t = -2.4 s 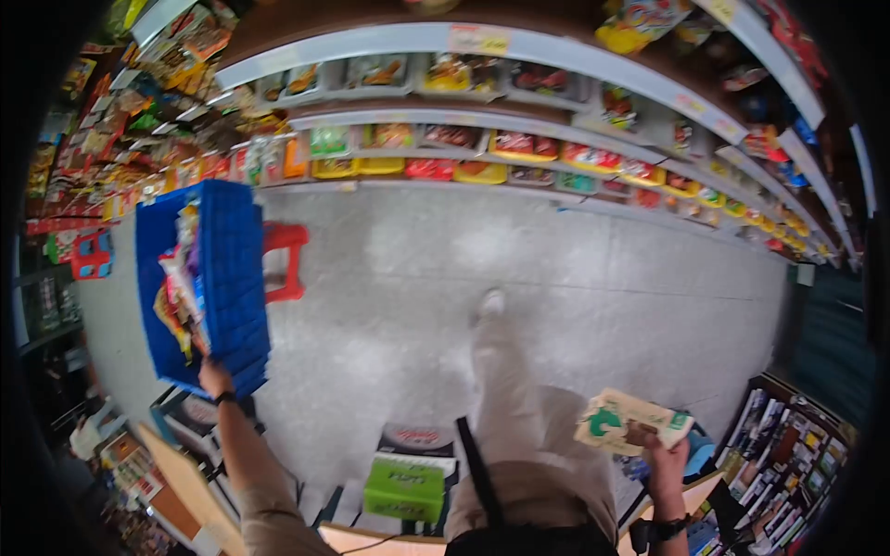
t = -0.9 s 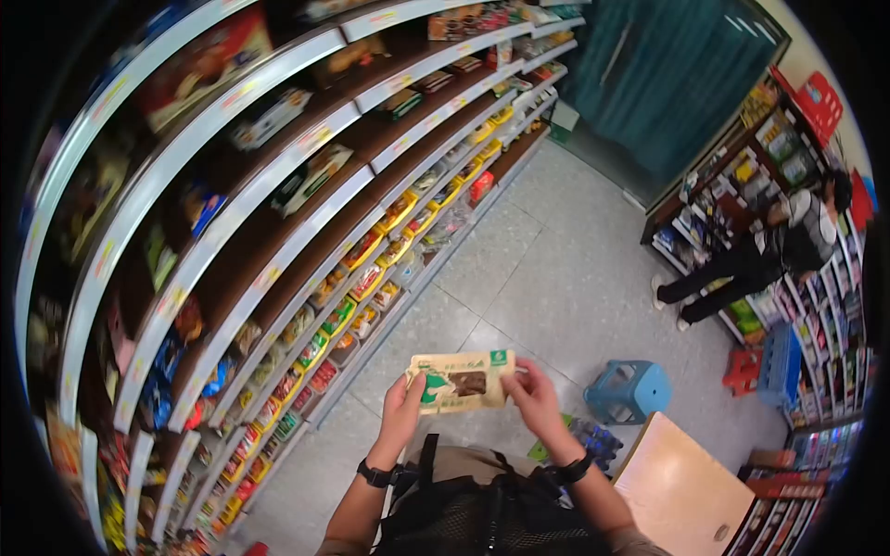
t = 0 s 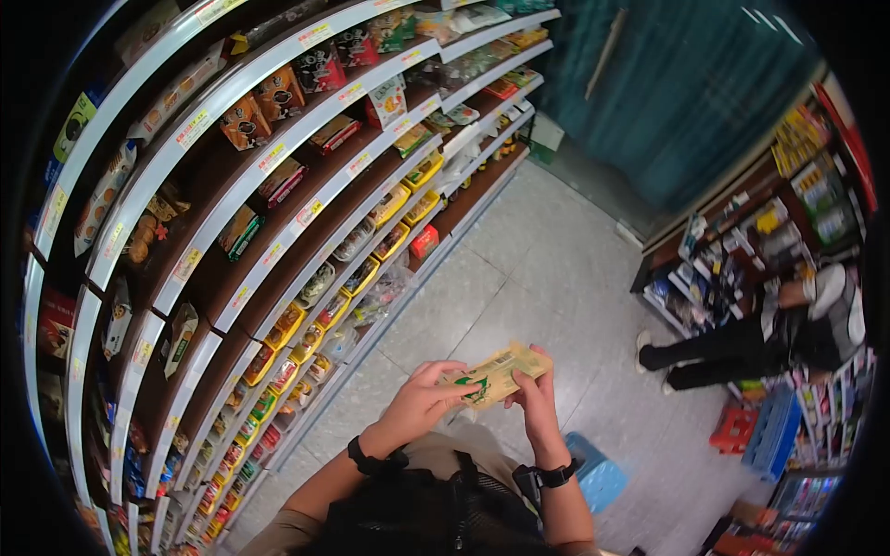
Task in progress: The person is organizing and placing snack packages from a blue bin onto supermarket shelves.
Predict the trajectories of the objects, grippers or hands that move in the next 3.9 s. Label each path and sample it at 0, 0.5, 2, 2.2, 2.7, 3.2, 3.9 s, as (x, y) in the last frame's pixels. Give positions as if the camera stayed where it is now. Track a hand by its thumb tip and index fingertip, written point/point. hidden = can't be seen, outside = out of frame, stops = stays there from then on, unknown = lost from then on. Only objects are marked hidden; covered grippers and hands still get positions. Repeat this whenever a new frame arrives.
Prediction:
beige and green snack pouch: (496, 377) (463, 184) hidden hidden hidden hidden hidden
left hand: (461, 404)/(479, 385) (451, 200)/(454, 179) (420, 171)/(416, 172) (406, 266)/(408, 266) (451, 404)/(454, 401) (422, 446)/(426, 442) (400, 365)/(404, 362)
right hand: (519, 371)/(533, 348) (469, 184)/(466, 187) (428, 150)/(432, 155) (425, 155)/(428, 162) (427, 162)/(433, 176) (439, 170)/(442, 164) (435, 168)/(431, 158)

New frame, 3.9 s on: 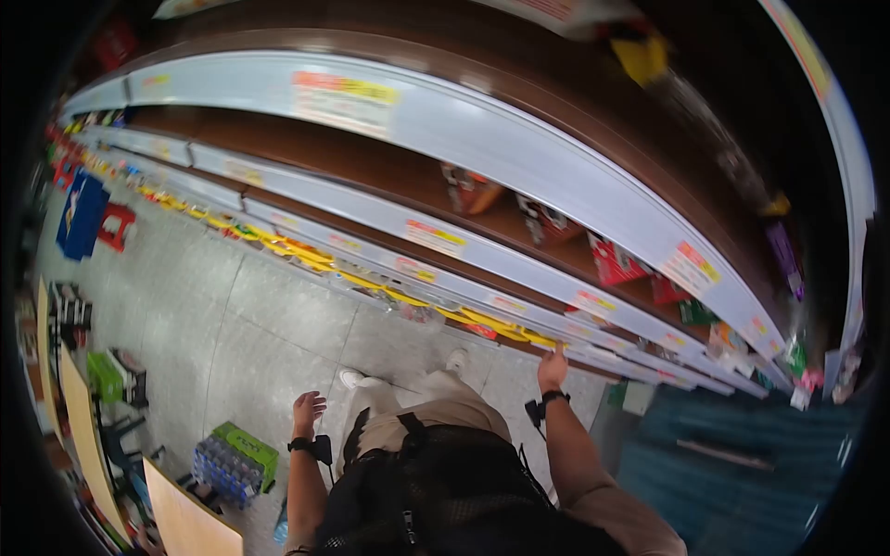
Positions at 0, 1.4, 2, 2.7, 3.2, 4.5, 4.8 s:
left hand: (312, 394)/(318, 393) (160, 420)/(165, 419) (124, 371)/(128, 369) (65, 296)/(68, 294) (53, 265)/(55, 266) (58, 243)/(57, 246) (57, 241)/(58, 246)
right hand: (548, 351)/(559, 339) (247, 302)/(252, 299) (99, 248)/(100, 251) (102, 234)/(104, 236) (87, 188)/(87, 191) (70, 189)/(75, 180) (65, 184)/(68, 177)

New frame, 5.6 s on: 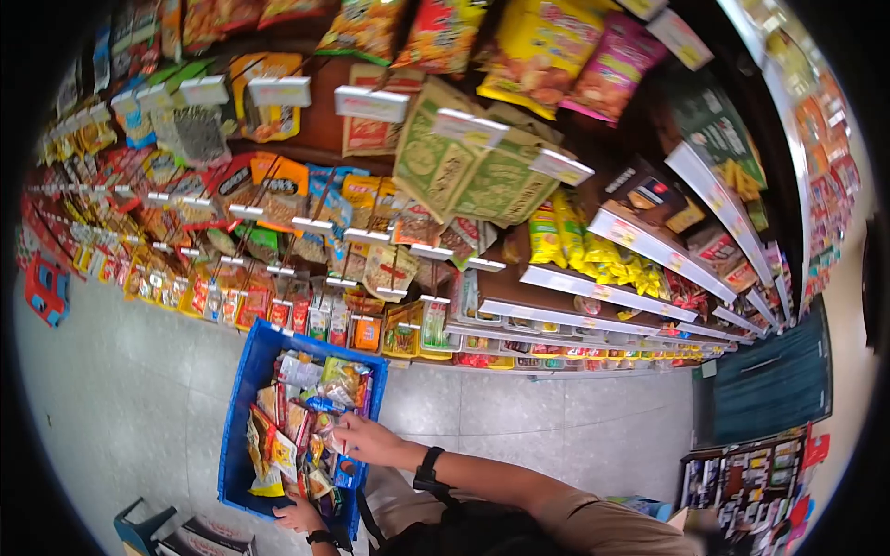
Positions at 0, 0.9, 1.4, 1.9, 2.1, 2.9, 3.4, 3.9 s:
white and red breakfast biscuit pack: (330, 442) (592, 425) (617, 443) (584, 408) (564, 409) (589, 426) (650, 447) (672, 434)
left hand: (287, 491)/(273, 506) (642, 422)/(639, 419) (667, 436)/(663, 433) (633, 403)/(626, 409) (610, 393)/(604, 401) (650, 408)/(644, 413) (710, 433)/(705, 432) (722, 416)/(719, 410)
right hand: (352, 451)/(344, 441) (674, 455)/(679, 438) (689, 463)/(690, 452) (680, 422)/(673, 412) (664, 417)/(656, 414) (681, 448)/(674, 450) (718, 472)/(713, 472) (728, 449)/(726, 447)

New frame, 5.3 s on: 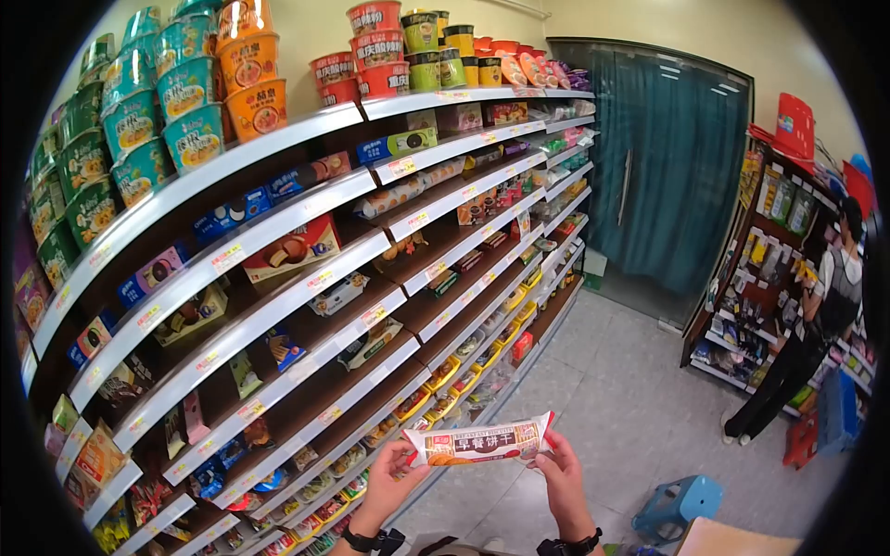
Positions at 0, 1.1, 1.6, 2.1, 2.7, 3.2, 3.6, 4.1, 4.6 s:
white and red breakfast biscuit pack: (478, 443) (476, 191) (460, 184) (464, 182) (461, 184) (462, 185) (462, 185) hidden hidden
left hand: (429, 470)/(414, 450) (462, 185)/(457, 173) (465, 167)/(458, 164) (476, 152)/(467, 153) (476, 159)/(465, 159) (493, 370)/(491, 372) (536, 536)/(538, 538) outside outside
right hand: (538, 456)/(542, 432) (509, 173)/(510, 165) (495, 155)/(494, 151) (488, 148)/(483, 147) (491, 151)/(487, 148) (511, 269)/(509, 270) (524, 367)/(525, 369) (472, 439)/(476, 442) (343, 548)/(347, 547)

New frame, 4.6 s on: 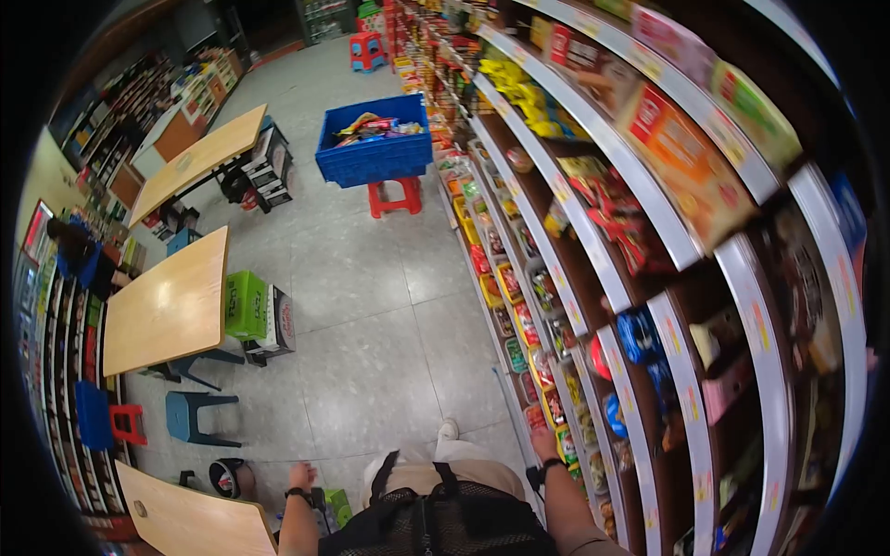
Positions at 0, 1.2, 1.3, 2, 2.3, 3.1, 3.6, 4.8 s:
cream and red-brown cookie pack: hidden hidden hidden (347, 115) (357, 116) (377, 44) (422, 49) (424, 161)
left hand: (302, 461)/(309, 462) (335, 177)/(338, 182) (342, 160)/(345, 165) (344, 116)/(342, 120) (360, 119)/(350, 119) (367, 40)/(365, 40) (394, 45)/(396, 42) (453, 131)/(459, 142)
right hand: (535, 434)/(534, 436) (452, 195)/(449, 198) (446, 169)/(442, 172) (446, 192)/(445, 189) (406, 170)/(404, 168) (412, 107)/(411, 107) (415, 54)/(430, 61) (393, 176)/(411, 196)

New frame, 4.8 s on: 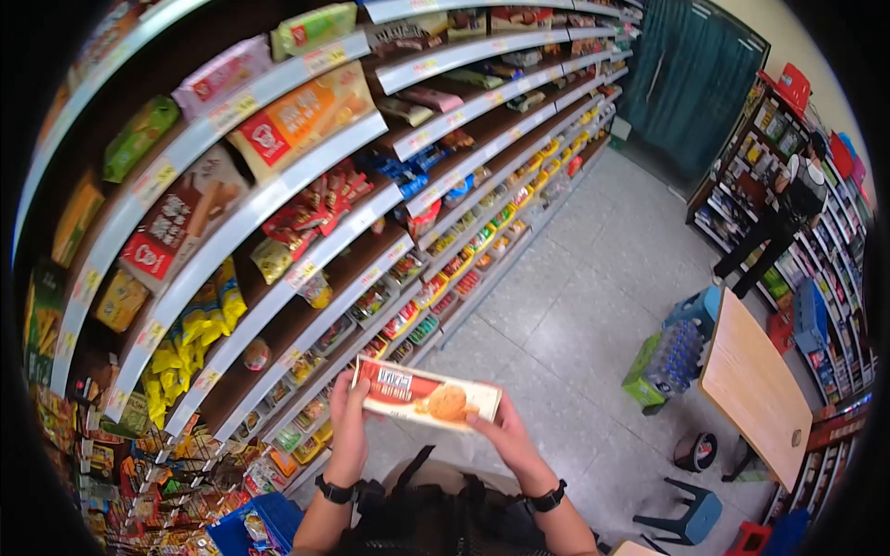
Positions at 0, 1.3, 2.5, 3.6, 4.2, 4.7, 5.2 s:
cream and red-brown cookie pack: (426, 395) (615, 157) (593, 110) (564, 96) (567, 103) (567, 108) (578, 109)
left hand: (362, 381)/(368, 373) (592, 149)/(588, 149) (583, 112)/(572, 112) (554, 102)/(546, 104) (560, 100)/(554, 104) (556, 107)/(554, 110) (564, 108)/(564, 111)
right hand: (469, 417)/(474, 387) (640, 169)/(638, 168) (615, 116)/(608, 114) (584, 95)/(575, 94) (589, 111)/(585, 113) (587, 115)/(586, 118) (598, 117)/(599, 118)

